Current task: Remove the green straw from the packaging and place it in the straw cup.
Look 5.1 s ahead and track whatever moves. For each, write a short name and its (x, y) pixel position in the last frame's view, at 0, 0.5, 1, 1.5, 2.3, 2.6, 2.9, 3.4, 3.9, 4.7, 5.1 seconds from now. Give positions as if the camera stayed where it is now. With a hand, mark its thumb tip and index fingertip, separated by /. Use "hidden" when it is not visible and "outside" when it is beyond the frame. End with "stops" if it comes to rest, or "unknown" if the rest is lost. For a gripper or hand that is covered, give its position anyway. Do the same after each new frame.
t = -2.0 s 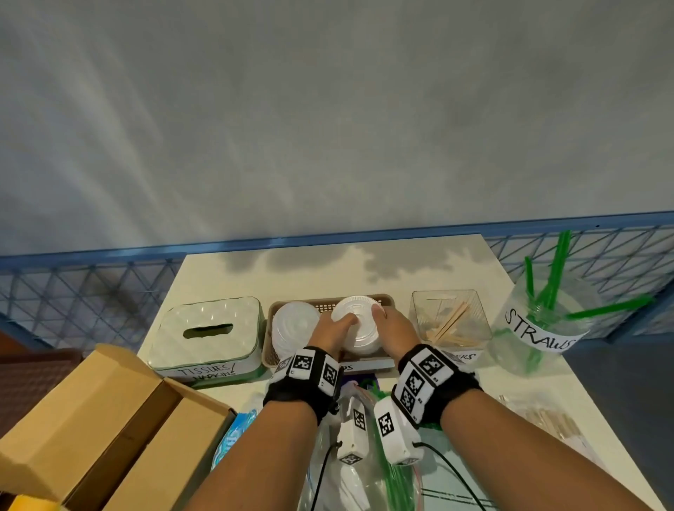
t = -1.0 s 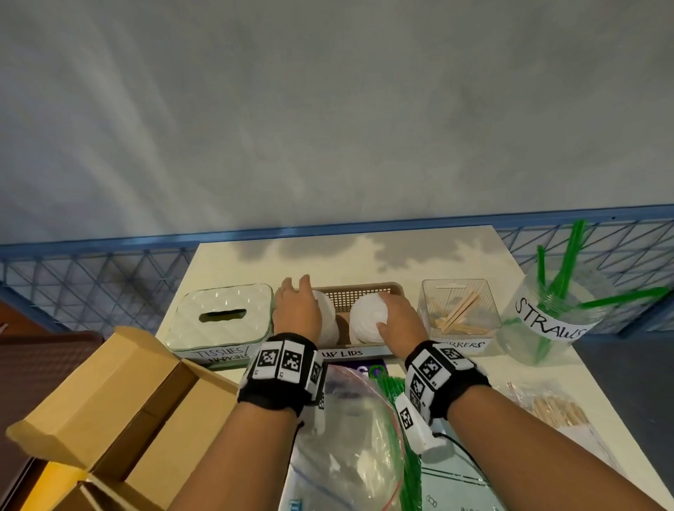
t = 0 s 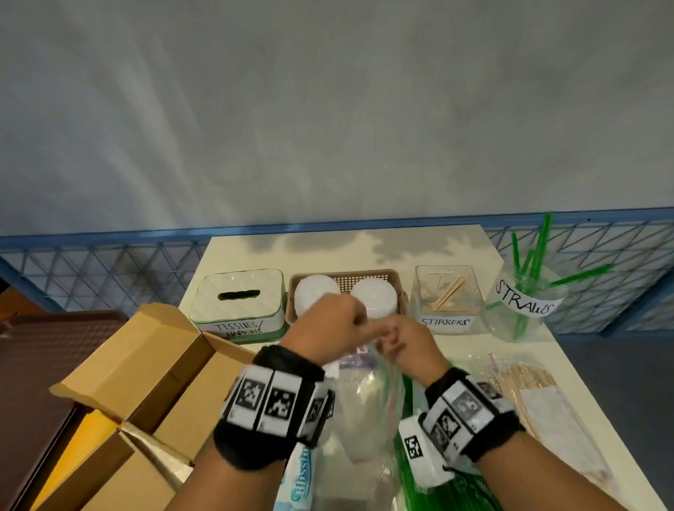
empty clear zip bag: (363, 406) (354, 334) (396, 371) (516, 430) (441, 427) (444, 412) (400, 396) (403, 404) (432, 413) (454, 465) (430, 424)
left hand: (393, 321)/(363, 332) (329, 315)/(329, 320) (324, 321)/(327, 342) (463, 452)/(454, 363) (277, 338)/(301, 357) (399, 389)/(396, 387) (296, 366)/(308, 364) (322, 367)/(344, 369) (352, 401)/(363, 387) (357, 403)/(355, 386) (345, 413)/(350, 373)
right hand: (375, 339)/(371, 332) (441, 314)/(441, 310) (462, 378)/(458, 371) (556, 380)/(528, 364) (500, 437)/(493, 401) (490, 404)/(471, 380) (593, 396)/(566, 379) (487, 436)/(462, 442) (544, 421)/(536, 372) (522, 474)/(539, 377) (515, 463)/(494, 399)

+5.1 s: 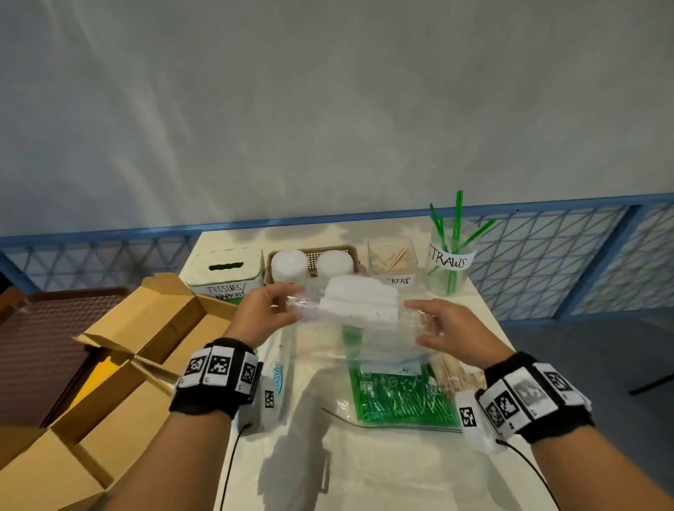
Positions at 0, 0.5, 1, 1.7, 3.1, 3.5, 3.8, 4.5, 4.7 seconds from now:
empty clear zip bag: (356, 313) (328, 318) (319, 352) (313, 368) (302, 369) (311, 341) stops
zip bag of green straws: (396, 377) (396, 377) (396, 377) (396, 377) (396, 377) (396, 377) (382, 364) stops
left hand: (301, 313)/(304, 288) (306, 357)/(313, 344) (339, 461)/(348, 430) (349, 421)/(315, 378) (343, 436)/(315, 384) (339, 357)/(335, 346) (370, 368)/(352, 348) (359, 356)/(351, 353) (348, 343)/(345, 356)
right hand: (414, 337)/(401, 300) (380, 284)/(367, 289) (336, 325)/(324, 315) (298, 367)/(298, 333) (296, 367)/(294, 339) (360, 323)/(358, 310) (393, 357)/(410, 326) (376, 347)/(403, 340) (378, 340)/(399, 336)

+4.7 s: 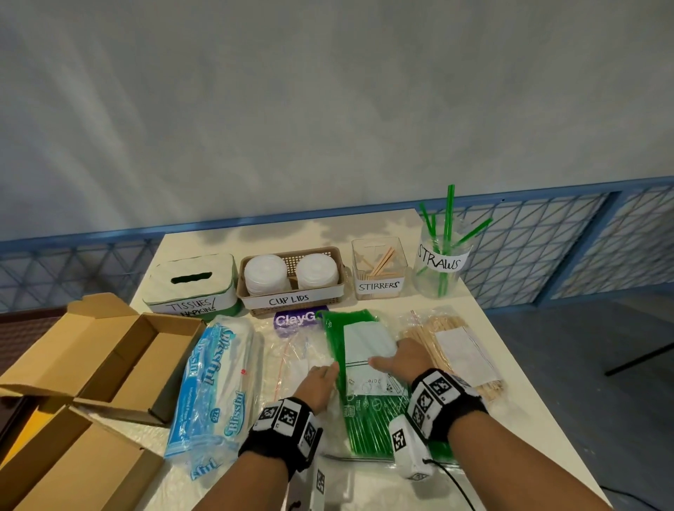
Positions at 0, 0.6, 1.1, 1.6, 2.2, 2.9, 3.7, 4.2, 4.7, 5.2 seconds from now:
zip bag of green straws: (369, 381) (354, 306) (339, 361) (351, 410) (363, 363) (361, 413) (335, 429) (332, 423) (322, 436) (312, 444)
left hand: (335, 363)/(333, 375) (304, 312)/(342, 345) (306, 347)/(313, 324) (339, 369)/(328, 334) (339, 312)/(350, 304) (351, 314)/(326, 341) (340, 348)/(319, 340) (333, 352)/(326, 352) (319, 348)/(317, 359) (326, 356)/(323, 369)
right hand: (370, 358)/(392, 349) (389, 310)/(407, 274) (402, 369)/(370, 338) (381, 363)/(403, 333) (387, 309)/(381, 310) (342, 344)/(351, 346) (327, 353)/(330, 356) (331, 343)/(331, 349) (328, 342)/(329, 349) (318, 346)/(317, 353)

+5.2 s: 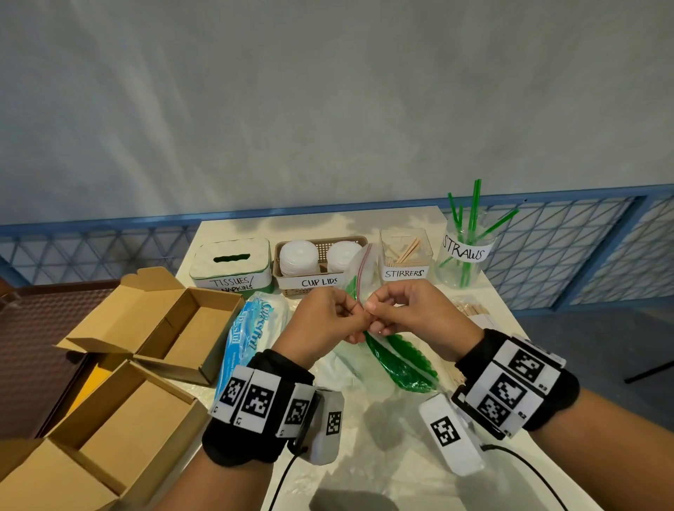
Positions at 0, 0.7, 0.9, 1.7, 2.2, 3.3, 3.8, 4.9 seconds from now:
zip bag of green straws: (384, 348) (373, 353) (371, 356) (365, 331) (366, 301) (374, 349) (379, 339) (372, 341)
thick bundle of green straws: hidden hidden hidden hidden hidden hidden (413, 340) (415, 313)
left hand: (368, 317)/(367, 325) (371, 305)/(361, 317) (372, 315)/(356, 321) (332, 307)/(335, 322) (301, 256)/(302, 249) (431, 347)/(445, 349) (422, 311)/(417, 322) (412, 331)/(404, 310)
right hand: (363, 307)/(362, 311) (362, 333)/(368, 333) (354, 336)/(368, 337) (394, 308)/(404, 313) (442, 280)/(430, 281) (418, 386)/(410, 374) (445, 344)/(423, 321) (412, 319)/(411, 301)

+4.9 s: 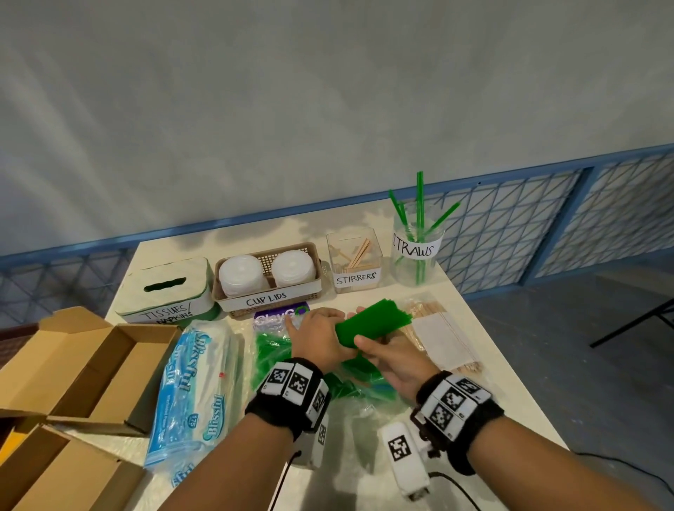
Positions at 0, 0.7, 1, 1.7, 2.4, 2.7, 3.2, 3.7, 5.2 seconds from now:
zip bag of green straws: (311, 369) (311, 367) (330, 374) stops
thick bundle of green straws: (358, 330) (389, 314) (439, 267) (439, 251) (397, 238) (390, 243) (400, 241) (398, 222) (522, 149)
single green straw: hidden hidden hidden hidden (408, 300) (417, 298) (426, 277) (408, 278) hidden
left hand: (359, 347)/(352, 323) (360, 368)/(341, 331) (370, 340)/(352, 315) (416, 302)/(413, 279) (397, 280)/(394, 272) (392, 284)/(388, 275) (410, 279)/(407, 273) (416, 266)/(407, 255) (412, 239)/(407, 207)
right hand: (354, 338)/(354, 315) (398, 274)/(404, 271) (454, 222)/(456, 223) (443, 210)/(445, 210) (396, 294)/(400, 296) (400, 306)/(406, 304) (416, 288)/(406, 288) (414, 272)/(410, 264) (481, 156)/(497, 151)

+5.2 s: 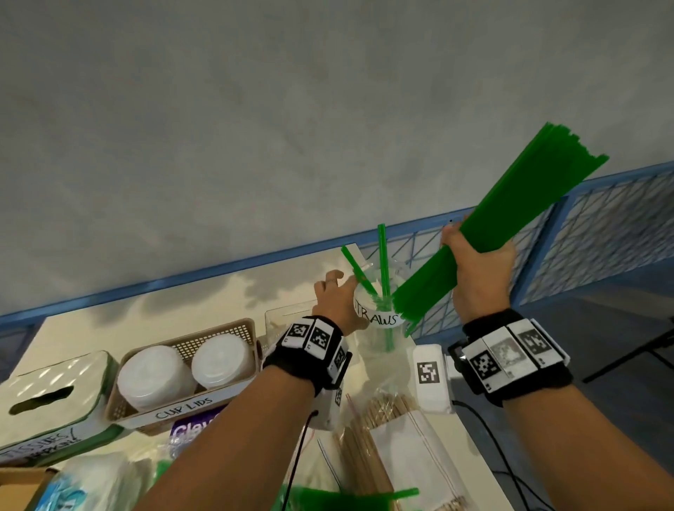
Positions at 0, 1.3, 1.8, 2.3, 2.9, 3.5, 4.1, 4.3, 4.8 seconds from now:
thick bundle of green straws: (493, 223) (524, 180) (544, 201) (542, 203) (439, 215) (364, 275) (354, 300) (353, 308) (353, 308)
small bunch of green straws: (382, 287) (382, 287) (382, 287) (374, 289) (336, 293) (330, 291) (324, 296) (328, 305) (328, 305)
left hand: (368, 320)/(361, 276) (400, 328)/(372, 242) (394, 313)/(326, 254) (395, 296)/(373, 273) (342, 271)/(341, 276) (335, 279)/(341, 272) (332, 271)/(328, 267) (335, 298)/(304, 264) (327, 394)/(297, 338)
right hand: (441, 228)/(461, 226) (454, 187)/(481, 178) (491, 190)/(521, 184) (484, 195)/(514, 190) (389, 224)/(404, 220) (336, 276)/(359, 258) (328, 278)/(369, 246) (338, 288)/(404, 252) (368, 391)/(366, 380)

